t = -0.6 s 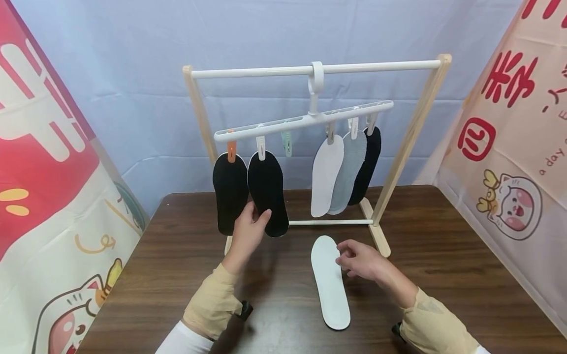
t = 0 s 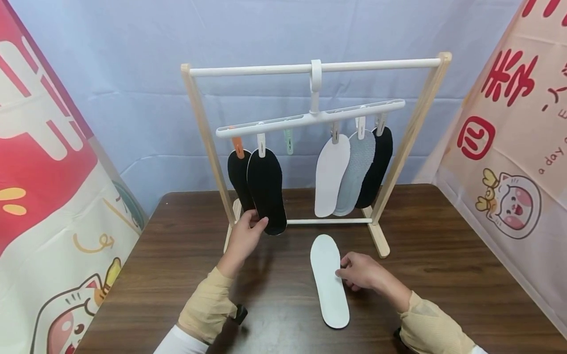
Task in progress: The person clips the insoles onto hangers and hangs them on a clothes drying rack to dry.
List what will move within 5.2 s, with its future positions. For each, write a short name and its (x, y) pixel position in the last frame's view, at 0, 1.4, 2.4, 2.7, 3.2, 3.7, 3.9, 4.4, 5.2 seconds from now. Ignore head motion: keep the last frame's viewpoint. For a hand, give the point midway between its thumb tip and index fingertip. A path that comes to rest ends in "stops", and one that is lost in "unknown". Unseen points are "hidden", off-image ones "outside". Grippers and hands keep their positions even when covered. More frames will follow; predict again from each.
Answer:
white insole: (329, 281) (328, 280) (329, 281) (331, 281) (330, 282) (330, 283) (332, 283) (331, 274) (322, 248)
left hand: (271, 215) (281, 233) (294, 208) (297, 197) (302, 179) (300, 162) (299, 157) (299, 147) (298, 138)
right hand: (346, 270) (339, 278) (341, 276) (341, 276) (340, 276) (339, 276) (340, 275) (337, 267) (328, 240)

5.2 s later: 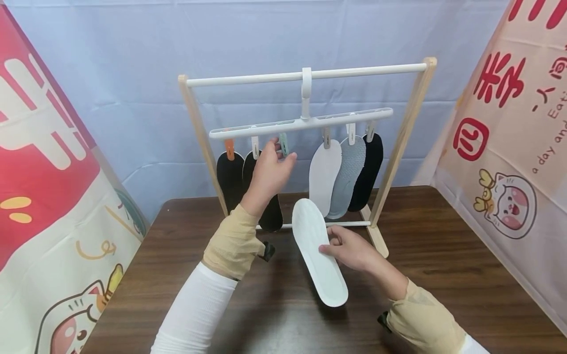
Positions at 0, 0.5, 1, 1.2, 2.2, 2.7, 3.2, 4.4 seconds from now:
white insole: (319, 252) (312, 239) (310, 231) (308, 226) (302, 216) (300, 211) (298, 207) (297, 204)
right hand: (325, 244) (321, 232) (319, 223) (318, 219) (313, 212) (311, 207) stops

